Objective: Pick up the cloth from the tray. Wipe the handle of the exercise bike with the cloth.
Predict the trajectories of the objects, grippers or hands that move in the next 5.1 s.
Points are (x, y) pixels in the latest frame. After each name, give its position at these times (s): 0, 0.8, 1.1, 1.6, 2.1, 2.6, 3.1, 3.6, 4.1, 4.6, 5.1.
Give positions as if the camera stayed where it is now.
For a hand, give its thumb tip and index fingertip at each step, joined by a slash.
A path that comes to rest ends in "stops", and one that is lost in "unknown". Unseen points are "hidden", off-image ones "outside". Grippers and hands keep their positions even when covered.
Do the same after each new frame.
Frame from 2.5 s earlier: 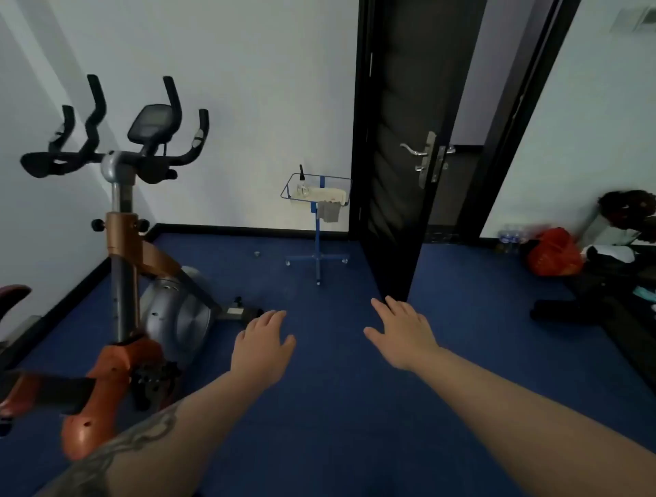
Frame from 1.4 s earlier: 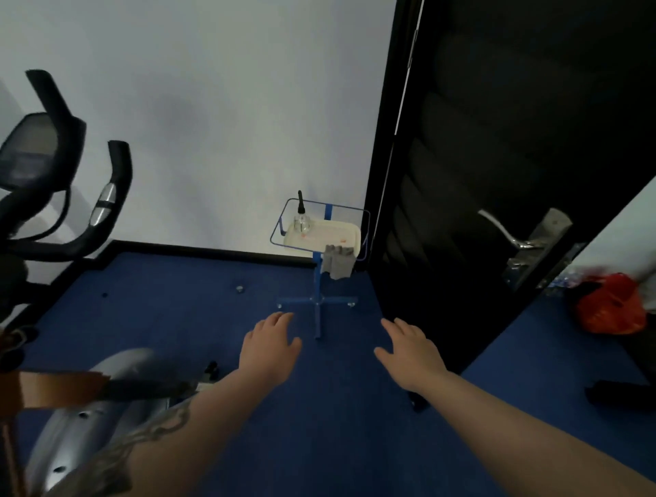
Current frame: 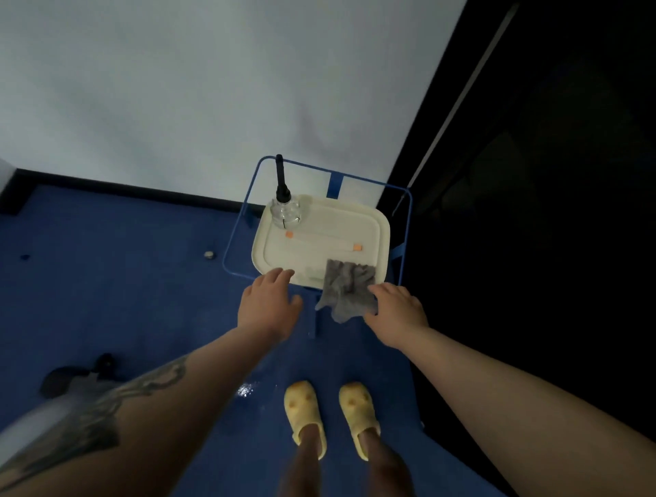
gray cloth: (346, 289) (342, 297) (302, 225) (87, 109) outside hidden hidden hidden hidden hidden hidden
left hand: (295, 292)/(289, 266) (293, 289)/(283, 264) (242, 244)/(223, 214) outside unknown
right hand: (365, 308)/(369, 285) (357, 276)/(358, 279) (315, 206)/(320, 208) outside unknown

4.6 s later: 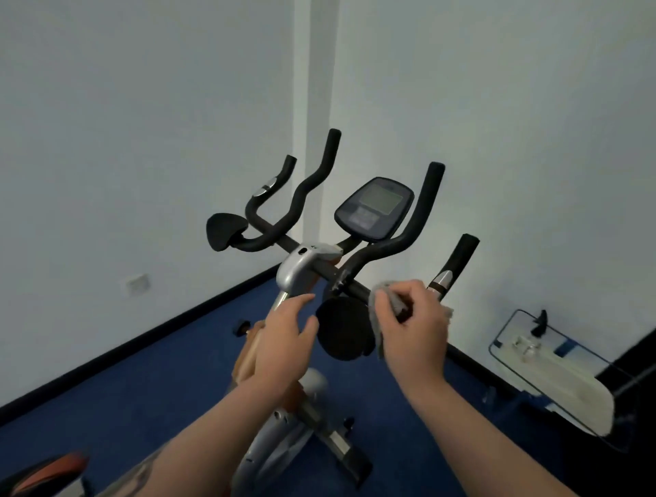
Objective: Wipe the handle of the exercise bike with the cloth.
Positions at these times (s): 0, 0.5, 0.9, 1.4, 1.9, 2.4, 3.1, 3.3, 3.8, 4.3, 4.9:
gray cloth: (381, 310) (339, 319) (335, 306) (327, 320) (330, 327) (334, 300) (346, 300) (333, 333) (339, 345) (339, 339) (333, 287)
left hand: (315, 314)/(314, 292) (317, 312)/(323, 302) (317, 316)/(323, 306) (316, 302)/(326, 297) (318, 305)/(327, 300) (316, 309)/(321, 304) (306, 294)/(325, 303) (315, 299)/(326, 305) (323, 308)/(326, 304) (325, 298)/(329, 304) (319, 295)/(325, 306)
right hand: (381, 290)/(385, 296) (350, 336)/(344, 316) (347, 316)/(335, 299) (335, 322)/(326, 309) (329, 327)/(323, 315) (342, 306)/(328, 292) (344, 305)/(344, 298) (341, 336)/(334, 327) (343, 348)/(330, 340) (322, 352)/(332, 346) (331, 287)/(324, 285)

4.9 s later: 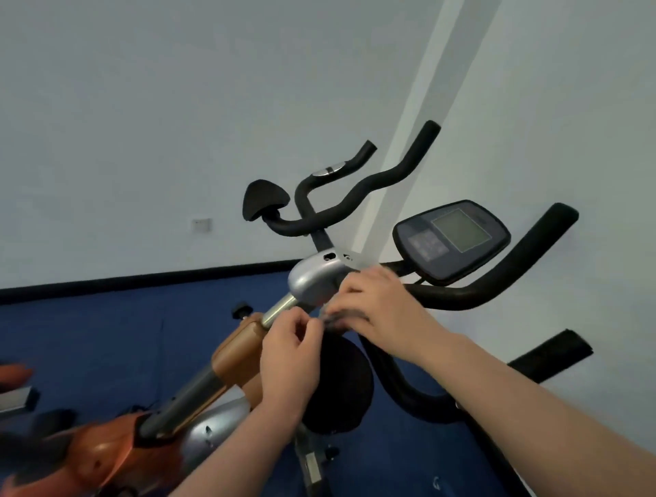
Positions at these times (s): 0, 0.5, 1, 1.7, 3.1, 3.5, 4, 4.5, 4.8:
gray cloth: (336, 319) (341, 310) (378, 292) (340, 311) (415, 290) (443, 300) (417, 302) (397, 314) (427, 302)
left hand: (316, 319)/(317, 337) (315, 324)/(316, 346) (316, 317)/(313, 341) (303, 321)/(318, 338) (342, 304)/(347, 306) (370, 296)/(376, 288) (373, 299)/(380, 291) (350, 292)/(370, 289) (324, 310)/(341, 305)
right hand: (334, 318)/(327, 310) (351, 320)/(346, 315) (373, 278)/(367, 279) (347, 322)/(340, 318) (426, 285)/(420, 282) (450, 287)/(447, 276) (420, 288)/(418, 282) (406, 285)/(402, 280) (441, 276)/(444, 272)

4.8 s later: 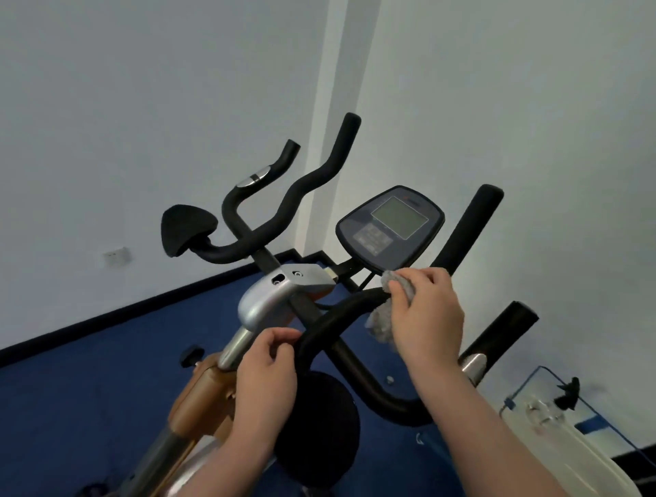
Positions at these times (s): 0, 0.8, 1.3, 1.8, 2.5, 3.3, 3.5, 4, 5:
gray cloth: (387, 305) (462, 291) (541, 221) (502, 231) (456, 243) (437, 258) (421, 322) (460, 249) (399, 289)
left hand: (285, 342)/(303, 333) (373, 297)/(374, 286) (385, 299)/(399, 280) (388, 297)/(398, 276) (384, 287)/(389, 278) (379, 291)/(388, 278) (378, 292)/(386, 280) (379, 290)/(389, 279) (315, 327)/(325, 306)
right hand: (395, 277)/(397, 271) (455, 250)/(449, 242) (511, 181)/(509, 171) (490, 226)/(469, 215) (449, 232)/(447, 232) (438, 256)/(434, 256) (415, 286)/(408, 279) (484, 245)/(479, 228) (404, 286)/(397, 276)

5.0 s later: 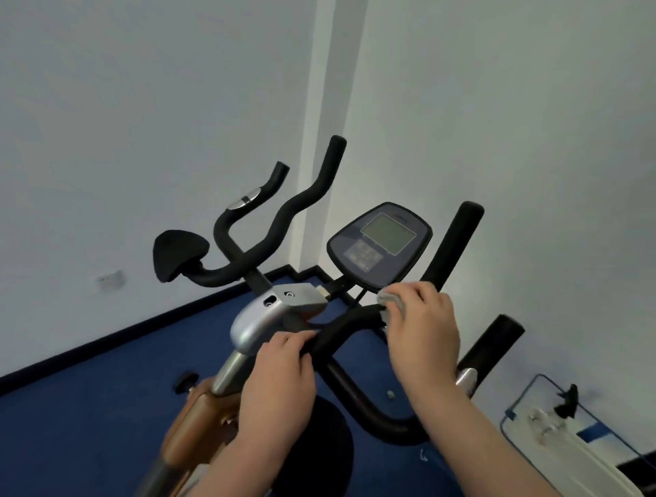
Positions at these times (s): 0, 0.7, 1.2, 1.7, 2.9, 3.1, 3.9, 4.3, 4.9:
gray cloth: (390, 305) (338, 350) (334, 363) (385, 352) (478, 325) (490, 317) (467, 353) (395, 414) (340, 382)
left hand: (308, 347)/(317, 326) (282, 357)/(301, 347) (282, 358)/(301, 347) (302, 356)/(308, 351) (384, 392)/(388, 402) (384, 392)/(388, 402) (384, 386)/(384, 402) (327, 370)/(330, 351) (297, 365)/(307, 344)
right hand: (394, 302)/(387, 293) (332, 341)/(320, 330) (321, 345)/(307, 338) (367, 341)/(357, 332) (479, 337)/(465, 329) (491, 312)/(482, 299) (471, 364)/(466, 345) (385, 427)/(382, 402) (326, 382)/(319, 366)

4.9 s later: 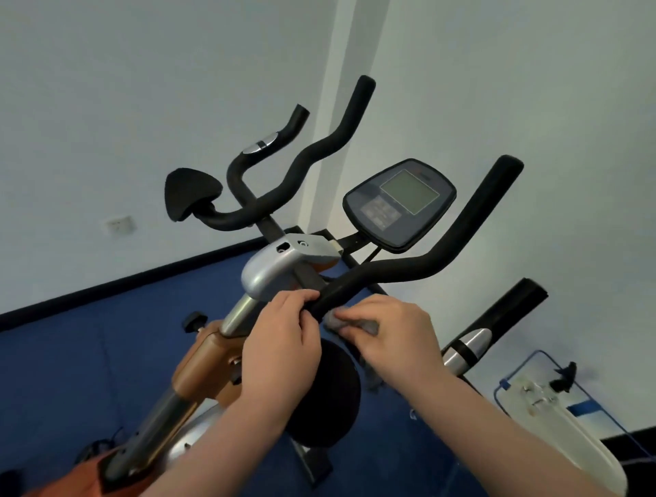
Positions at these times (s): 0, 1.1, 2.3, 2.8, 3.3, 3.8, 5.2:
gray cloth: (351, 330) (318, 279) (332, 291) (331, 313) (371, 358) (380, 337) hidden
left hand: (308, 310)/(320, 291) (312, 319)/(315, 300) (298, 321)/(307, 309) (297, 307)/(289, 300) (314, 320)/(315, 313) (318, 312)/(314, 293) unknown
right hand: (336, 329)/(330, 313) (306, 276)/(296, 272) (323, 279)/(319, 272) (322, 331)/(302, 325) (356, 342)/(339, 335) (375, 327)/(375, 310) unknown

